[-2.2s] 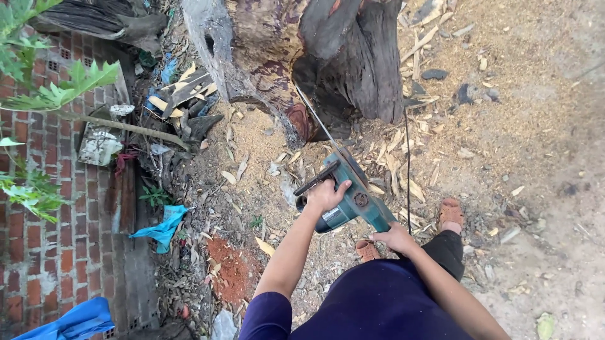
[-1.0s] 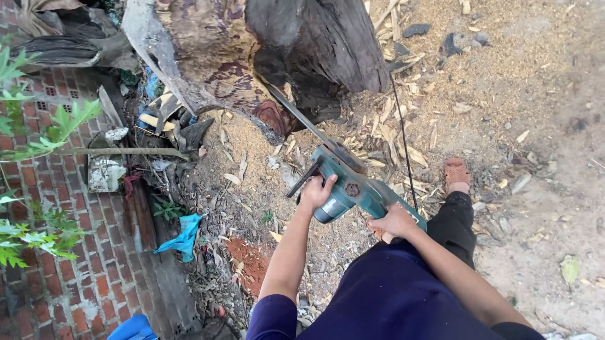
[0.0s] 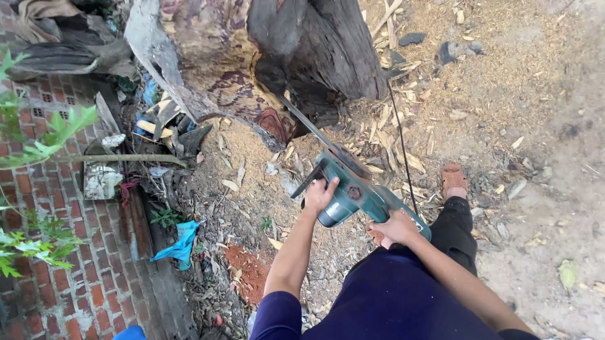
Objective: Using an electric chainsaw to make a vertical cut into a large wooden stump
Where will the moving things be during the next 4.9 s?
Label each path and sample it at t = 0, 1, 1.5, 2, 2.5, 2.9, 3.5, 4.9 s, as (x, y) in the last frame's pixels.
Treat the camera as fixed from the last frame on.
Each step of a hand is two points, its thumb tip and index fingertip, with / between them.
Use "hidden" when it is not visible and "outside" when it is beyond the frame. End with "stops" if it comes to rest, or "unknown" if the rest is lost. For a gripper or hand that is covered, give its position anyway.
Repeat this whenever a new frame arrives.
left hand: (340, 180)/(333, 191) (333, 180)/(326, 189) (334, 181)/(327, 188) (335, 182)/(330, 189) (332, 182)/(323, 193) (332, 184)/(323, 193) (328, 181)/(321, 190) (335, 176)/(324, 186)
right hand: (364, 228)/(382, 223) (371, 210)/(382, 223) (369, 212)/(382, 225) (369, 215)/(382, 228) (361, 216)/(375, 226) (363, 219)/(378, 230) (361, 221)/(379, 228) (369, 207)/(385, 220)

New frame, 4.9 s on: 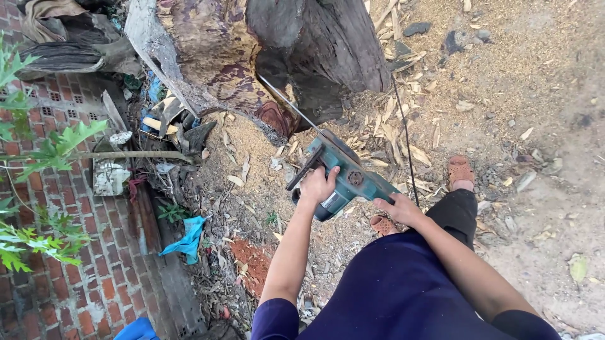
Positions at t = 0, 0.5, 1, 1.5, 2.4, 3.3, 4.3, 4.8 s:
teal electric chainsaw: (343, 169) (343, 169) (343, 166) (356, 180) (354, 195) (332, 212) (322, 206) (314, 208)
left hand: (337, 168)/(326, 178) (337, 167)/(327, 179) (339, 161)/(330, 172) (338, 201)/(340, 203) (347, 213)/(348, 222) (310, 234)/(319, 235) (308, 208)/(314, 213) (290, 216)/(303, 217)
right hand: (372, 199)/(388, 212) (371, 196)/(389, 209) (374, 194)/(386, 206) (392, 226)/(402, 236) (398, 239)/(411, 242) (381, 252)/(392, 248) (353, 247)/(364, 251) (346, 251)/(357, 257)

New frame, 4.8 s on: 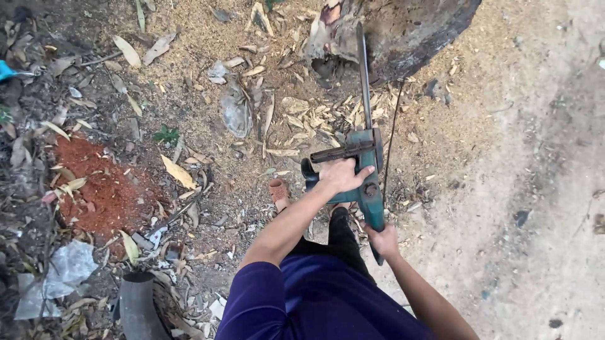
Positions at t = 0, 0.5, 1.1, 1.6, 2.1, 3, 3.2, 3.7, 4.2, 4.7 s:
teal electric chainsaw: (364, 168) (354, 169) (367, 156) (367, 141) (370, 165) (386, 184) (366, 186) (337, 230) (372, 225) (501, 207)
left hand: (374, 168)/(354, 173) (362, 164)/(344, 169) (375, 148)/(356, 158) (378, 136)/(361, 148) (379, 165)/(362, 172) (389, 196)/(374, 189) (363, 198)/(354, 200) (329, 242)/(320, 247) (368, 237)/(365, 247) (503, 222)/(487, 220)
right hand: (361, 224)/(368, 232) (354, 223)/(367, 229) (372, 207)/(386, 209) (384, 192)/(395, 203) (372, 217)/(387, 212) (423, 219)/(442, 192) (425, 231)/(428, 220) (432, 306)/(431, 306) outside (545, 233)/(549, 199)

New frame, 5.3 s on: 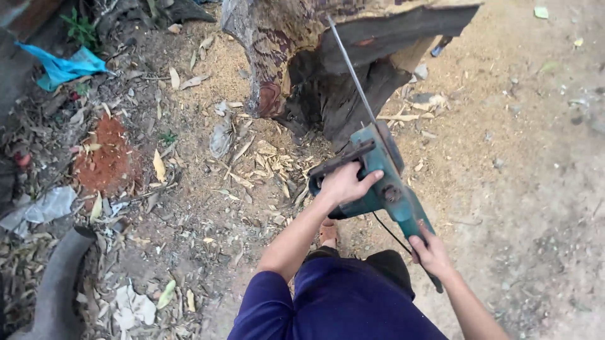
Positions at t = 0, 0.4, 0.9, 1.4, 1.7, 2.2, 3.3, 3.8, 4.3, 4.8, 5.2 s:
teal electric chainsaw: (381, 173) (405, 149) (411, 131) (408, 131) (403, 134) (382, 157) (302, 212) (301, 213) (284, 212) (282, 207) (278, 203)
left hand: (382, 173)/(364, 180) (406, 146)/(392, 161) (411, 129)/(400, 146) (407, 127)/(398, 144) (406, 132)/(396, 147) (393, 144)/(377, 159) (308, 212)/(291, 215) (307, 211)/(288, 214) (289, 214)/(271, 216) (284, 206)/(267, 209) (272, 203)/(254, 206)
right hand: (411, 237)/(409, 237) (452, 200)/(451, 196) (464, 174)/(471, 174) (465, 168)/(475, 176) (458, 173)/(465, 179) (425, 188)/(421, 191) (319, 253)/(313, 275) (312, 258)/(305, 274) (291, 258)/(284, 275) (289, 251)/(282, 270) (282, 244)/(283, 263)

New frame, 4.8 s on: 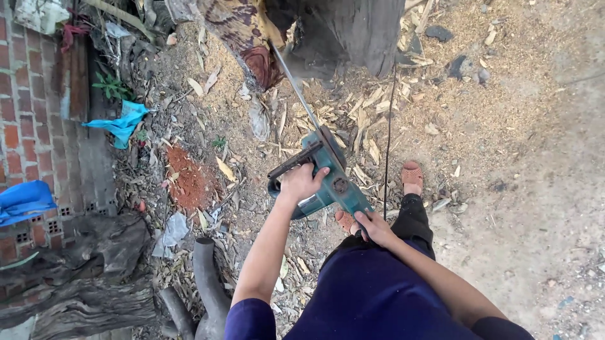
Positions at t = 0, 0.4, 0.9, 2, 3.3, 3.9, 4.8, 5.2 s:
teal electric chainsaw: (330, 171) (324, 169) (310, 177) (318, 171) (314, 169) (312, 164) (313, 165) (321, 171)
left hand: (329, 171)/(316, 179) (318, 171)/(304, 180) (303, 175)/(290, 180) (318, 170)/(298, 174) (311, 168)/(295, 173) (307, 161)/(292, 167) (309, 159)/(296, 163) (318, 169)/(303, 172)
right hand: (356, 210)/(358, 229) (344, 208)/(354, 225) (320, 217)/(329, 229) (334, 212)/(333, 222) (329, 208)/(335, 224) (326, 201)/(326, 213) (327, 207)/(325, 220) (340, 210)/(341, 216)

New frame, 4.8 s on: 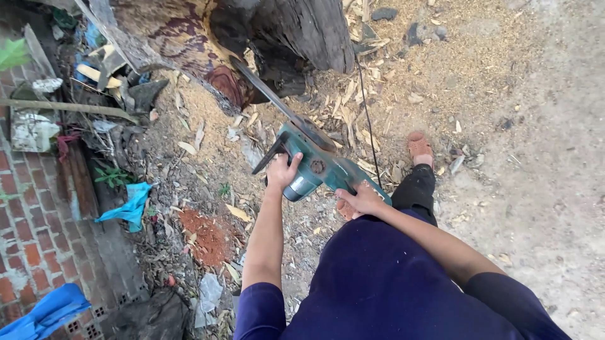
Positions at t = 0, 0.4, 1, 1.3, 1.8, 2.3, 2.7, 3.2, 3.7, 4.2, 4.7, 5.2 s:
right hand: (336, 192)/(341, 207) (352, 192)/(356, 200) (345, 196)/(354, 210) (343, 189)/(354, 199) (346, 194)/(358, 209) (327, 206)/(347, 211) (334, 201)/(350, 213) (335, 202)/(354, 211) (333, 200)/(353, 202) (339, 196)/(355, 204) stops

